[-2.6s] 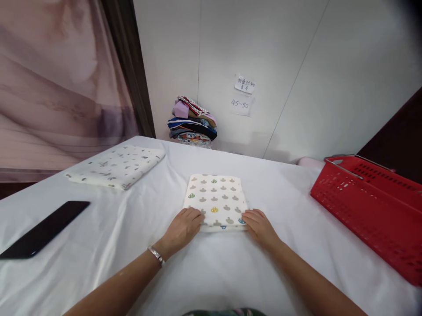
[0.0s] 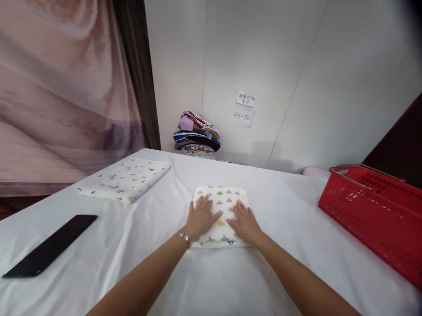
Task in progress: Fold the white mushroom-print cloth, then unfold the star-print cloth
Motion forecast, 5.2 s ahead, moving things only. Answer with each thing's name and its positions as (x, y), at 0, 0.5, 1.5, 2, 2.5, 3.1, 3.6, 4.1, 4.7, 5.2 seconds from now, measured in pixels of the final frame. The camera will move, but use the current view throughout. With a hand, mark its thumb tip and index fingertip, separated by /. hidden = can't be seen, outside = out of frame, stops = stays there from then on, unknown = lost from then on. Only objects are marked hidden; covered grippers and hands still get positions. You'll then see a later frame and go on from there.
white mushroom-print cloth: (222, 215) (221, 213) (219, 221) (220, 225) (221, 226) (225, 225) (230, 236) (227, 238) (231, 237) (214, 218)
left hand: (219, 212)/(213, 200) (208, 213)/(203, 204) (214, 246)/(213, 226) (216, 259)/(217, 230) (215, 259)/(216, 230) (193, 233)/(201, 219) (204, 240)/(200, 223) (201, 240)/(197, 221) (204, 240)/(197, 221) (185, 221)/(183, 210)
right hand: (229, 216)/(233, 204) (238, 217)/(241, 206) (230, 244)/(229, 224) (217, 221)/(217, 207) (204, 202)/(205, 192) (240, 201)/(246, 205) (250, 225)/(256, 219) (241, 229)/(243, 214) (246, 223)/(248, 223) (234, 212)/(237, 205)

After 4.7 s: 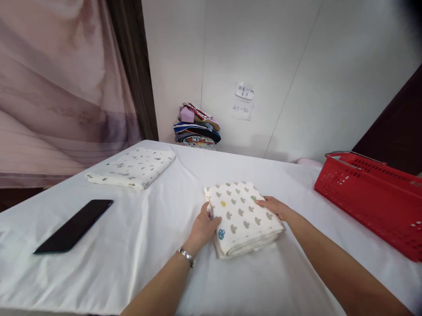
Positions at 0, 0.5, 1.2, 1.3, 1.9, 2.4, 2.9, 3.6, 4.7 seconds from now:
white mushroom-print cloth: (242, 215) (225, 200) stops
left hand: (219, 217)/(209, 202) (199, 203)/(195, 194) (216, 223)/(217, 220) (215, 222)/(217, 221) (214, 222)/(217, 221) (212, 224)/(216, 225) (217, 222)/(218, 223) (214, 225)/(218, 226) (218, 223)/(218, 226)
right hand: (255, 202)/(255, 204) (242, 194)/(244, 190) (250, 220)/(244, 217) (252, 220)/(245, 216) (256, 218)/(248, 214) (254, 220)/(247, 218) stops

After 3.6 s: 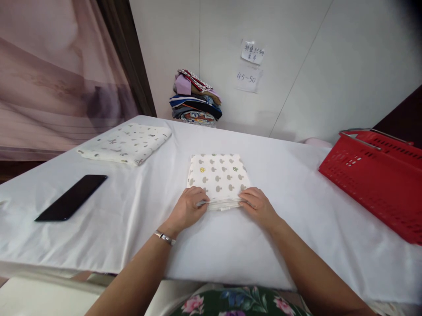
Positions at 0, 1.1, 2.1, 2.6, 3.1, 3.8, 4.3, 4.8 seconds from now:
left hand: (205, 203)/(209, 204) (208, 200)/(209, 203) (203, 204)/(209, 202) (201, 205)/(203, 204) (201, 196)/(197, 204) (193, 184)/(188, 178) (209, 189)/(202, 177) unknown
right hand: (242, 202)/(238, 198) (246, 201)/(238, 198) (248, 204)/(239, 199) (246, 201)/(239, 201) (246, 203)/(237, 202) (245, 205)/(235, 203) (239, 199)/(230, 193) (226, 180)/(229, 170)

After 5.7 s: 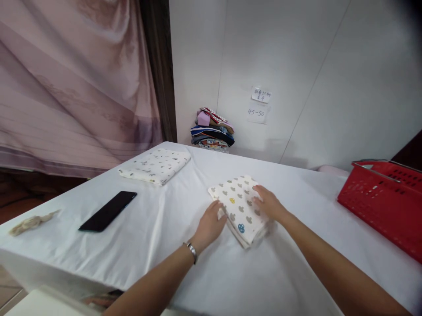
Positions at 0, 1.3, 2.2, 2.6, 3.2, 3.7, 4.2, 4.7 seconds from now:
white mushroom-print cloth: (241, 208) (245, 209) (233, 201) (233, 201) (233, 201) (232, 200) (226, 199) (224, 199)
left hand: (225, 215)/(225, 205) (223, 199)/(211, 186) (210, 190)/(196, 183) (215, 198)/(205, 187) (214, 198)/(203, 187) (215, 195)/(201, 186) (218, 196)/(206, 182) (220, 196)/(207, 183)

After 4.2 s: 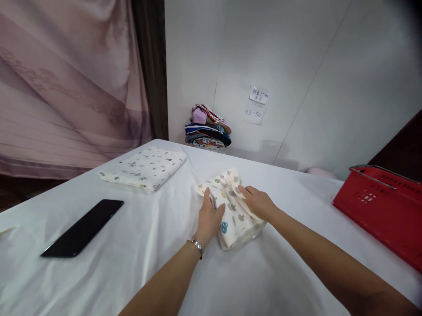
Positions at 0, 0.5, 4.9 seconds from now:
white star-print cloth: (146, 168) (146, 168) (258, 223)
left hand: (222, 204)/(207, 188) (224, 205)/(209, 189) (252, 223)/(247, 216)
right hand: (245, 199)/(238, 188) (240, 204)/(233, 191) (296, 246)/(290, 242)

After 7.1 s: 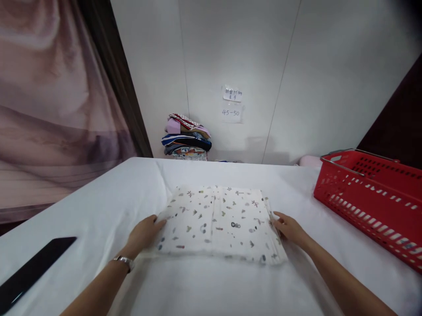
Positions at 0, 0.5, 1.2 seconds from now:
white star-print cloth: (216, 223) (216, 221) (213, 250)
left hand: (166, 218)/(160, 224) (179, 196)/(175, 199) (136, 240)/(133, 240)
right hand: (271, 220)/(270, 213) (257, 195)/(258, 195) (285, 306)/(271, 286)

